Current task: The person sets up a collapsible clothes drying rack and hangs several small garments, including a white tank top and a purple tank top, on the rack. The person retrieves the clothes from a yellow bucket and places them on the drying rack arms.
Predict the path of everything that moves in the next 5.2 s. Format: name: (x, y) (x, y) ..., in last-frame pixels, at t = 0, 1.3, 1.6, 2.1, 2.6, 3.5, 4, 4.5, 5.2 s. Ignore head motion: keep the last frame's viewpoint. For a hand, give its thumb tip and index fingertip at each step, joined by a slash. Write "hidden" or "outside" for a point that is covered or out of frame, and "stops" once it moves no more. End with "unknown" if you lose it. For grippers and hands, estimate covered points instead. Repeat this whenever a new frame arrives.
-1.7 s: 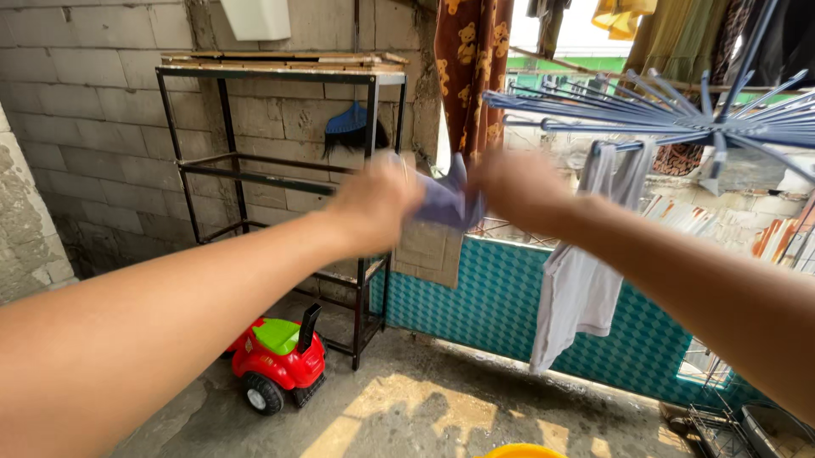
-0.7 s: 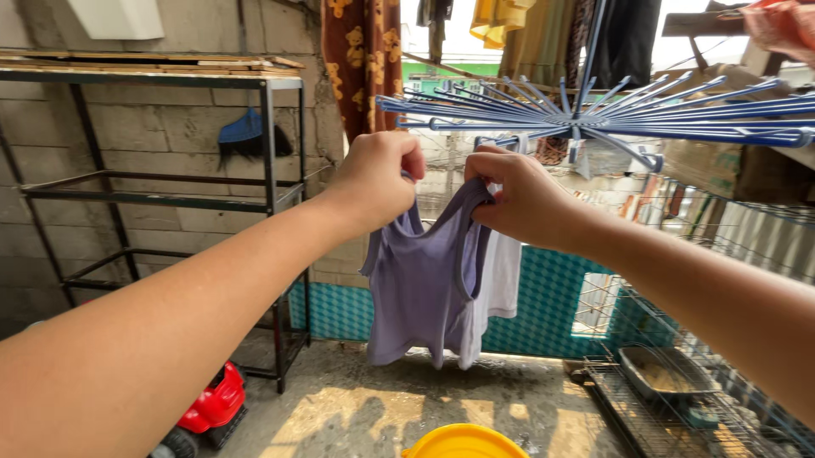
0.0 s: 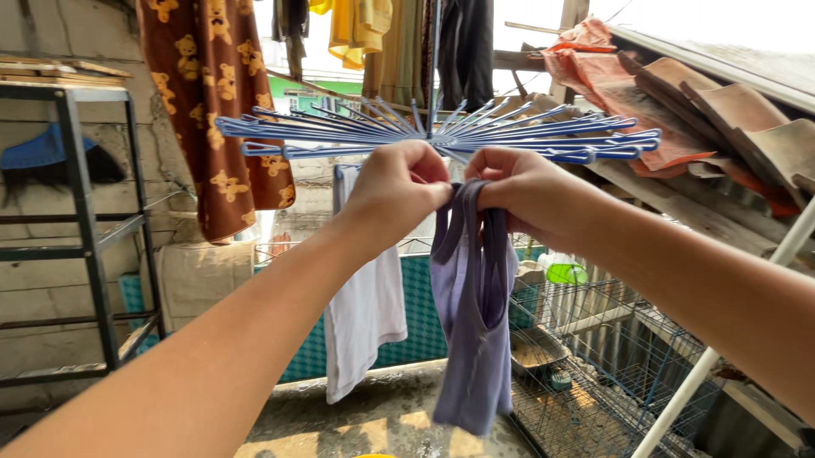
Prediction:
purple tank top: (474, 312) (433, 318) (422, 305) (384, 281) (381, 297) (399, 303) (372, 298) (383, 298) (398, 293)
blue round drying rack with radial arms: (429, 140) (431, 140) (445, 138) (456, 135) (453, 136) (454, 135) (449, 134) (442, 134) (451, 134)
left hand: (446, 188)/(443, 182) (429, 211)/(418, 222) (402, 208)/(398, 220) (339, 197)/(331, 215) (336, 204)/(328, 225) (359, 205)/(341, 221) (345, 192)/(336, 208) (348, 197)/(345, 191) (349, 201)/(344, 198)
right hand: (465, 198)/(464, 185) (439, 182)/(430, 176) (424, 185)/(417, 176) (386, 181)/(384, 176) (368, 197)/(347, 185) (378, 207)/(350, 196) (389, 185)/(389, 171) (387, 173)/(383, 167) (413, 182)/(397, 175)

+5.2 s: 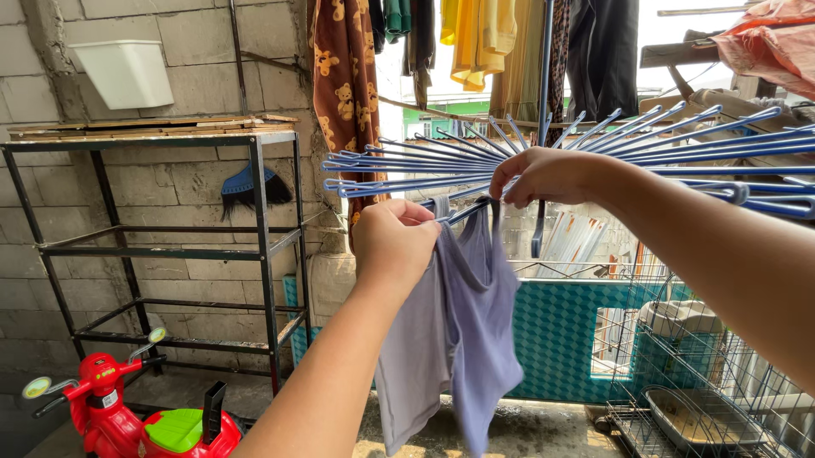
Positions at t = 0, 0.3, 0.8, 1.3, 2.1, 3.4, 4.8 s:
purple tank top: (481, 318) (454, 314) (482, 316) (455, 303) (475, 327) (480, 340) (438, 288)
left hand: (434, 225)/(430, 222) (434, 222)/(431, 220) (434, 226)/(430, 227) (431, 215)/(428, 213) (410, 317)/(413, 317) (470, 231)/(465, 228) (399, 231)/(369, 217)
right hand: (508, 206)/(493, 198) (489, 208)/(479, 185) (500, 199)/(486, 193) (504, 287)/(509, 260) (514, 312)/(508, 304) (495, 222)/(488, 224) (496, 263)/(496, 256)

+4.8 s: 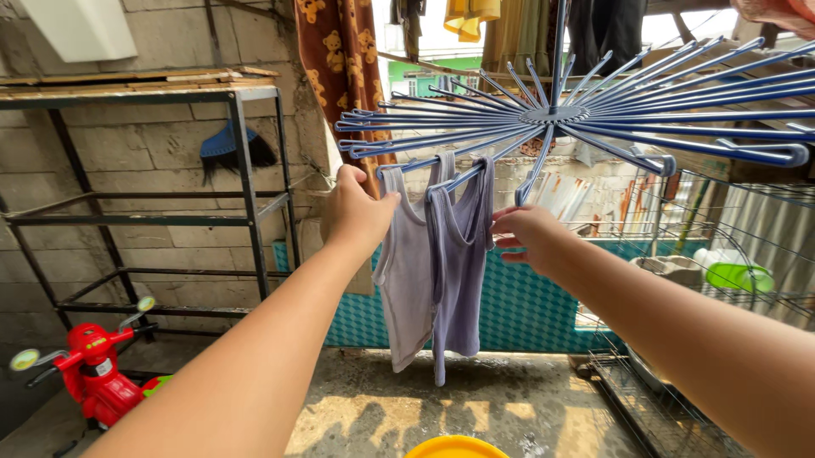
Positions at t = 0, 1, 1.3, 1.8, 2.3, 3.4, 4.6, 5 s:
dark blue shorts: hidden hidden hidden hidden outside outside (415, 396) (417, 441)
blue round drying rack with radial arms: (553, 116) (516, 102) (510, 119) (510, 119) (510, 119) hidden hidden hidden
left hand: (393, 193)/(361, 178) (394, 161)/(392, 150) (347, 196)/(357, 199) (288, 284)/(289, 279) (321, 322)/(321, 316) (302, 424)/(306, 426) (429, 405)/(429, 374) (450, 400)/(461, 417)
right hand: (493, 226)/(493, 218) (470, 215)/(460, 154) (421, 226)/(401, 171) (386, 251)/(372, 192) (439, 353)/(452, 307) outside (427, 352)/(423, 335) (459, 371)/(442, 343)

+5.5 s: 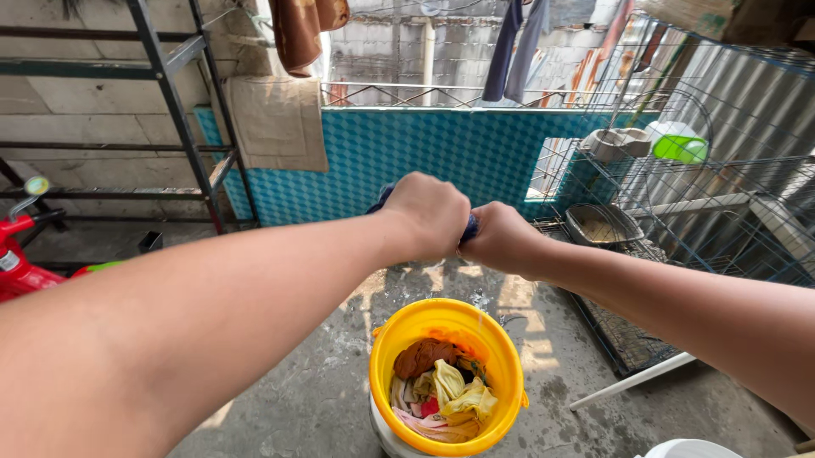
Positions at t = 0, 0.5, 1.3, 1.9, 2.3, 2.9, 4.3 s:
dark blue shorts: (433, 216) (436, 218) (445, 301) (475, 218) (469, 215) (462, 174) (453, 197)
left hand: (445, 236)/(439, 232) (457, 230)/(444, 220) (482, 272)/(481, 279) (456, 223)/(452, 208) (459, 219)/(449, 201) (484, 164)/(476, 199) (458, 220)/(442, 229)
right hand: (453, 252)/(462, 250) (447, 260)/(463, 251) (478, 239)/(462, 214) (470, 249)/(476, 246) (459, 246)/(478, 244) (455, 235)/(451, 226) (440, 272)/(454, 255)

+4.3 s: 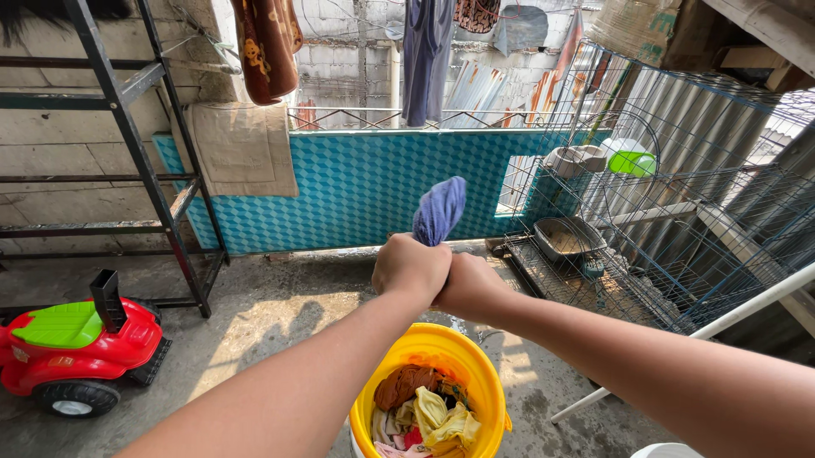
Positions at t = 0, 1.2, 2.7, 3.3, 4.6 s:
dark blue shorts: (437, 223) (368, 239) (395, 267) (339, 312) (372, 316)
left hand: (442, 246)/(426, 255) (376, 217)/(373, 231) (297, 243)/(293, 247) (340, 209)/(354, 211) (345, 262)/(344, 260)
right hand: (426, 298)/(439, 280) (523, 302)/(512, 301) (405, 189)/(399, 181) (385, 199)/(382, 210) (390, 216)/(386, 214)

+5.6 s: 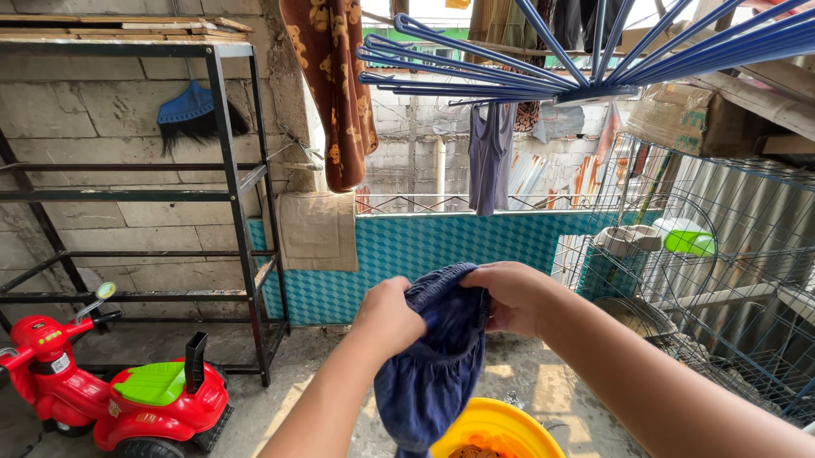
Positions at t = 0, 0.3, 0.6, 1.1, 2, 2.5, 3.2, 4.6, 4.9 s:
dark blue shorts: (436, 356) (430, 354) (427, 338) (429, 324) (424, 332) (437, 328) (460, 328) (468, 319) (469, 337)
left hand: (419, 320)/(411, 299) (413, 290)/(415, 281) (415, 296)/(410, 273) (439, 263)/(444, 262) (427, 273)/(434, 269) (433, 277)/(434, 263) (397, 271)/(413, 273) (472, 243)/(494, 263) (455, 260)/(474, 271)
right hand: (457, 280)/(450, 282) (445, 302)/(438, 284) (460, 255)/(452, 259) (462, 276)/(452, 274) (466, 271)/(449, 272) (465, 272)/(456, 277) (506, 309)/(488, 324) (457, 284)/(438, 288) (477, 274)/(458, 280)

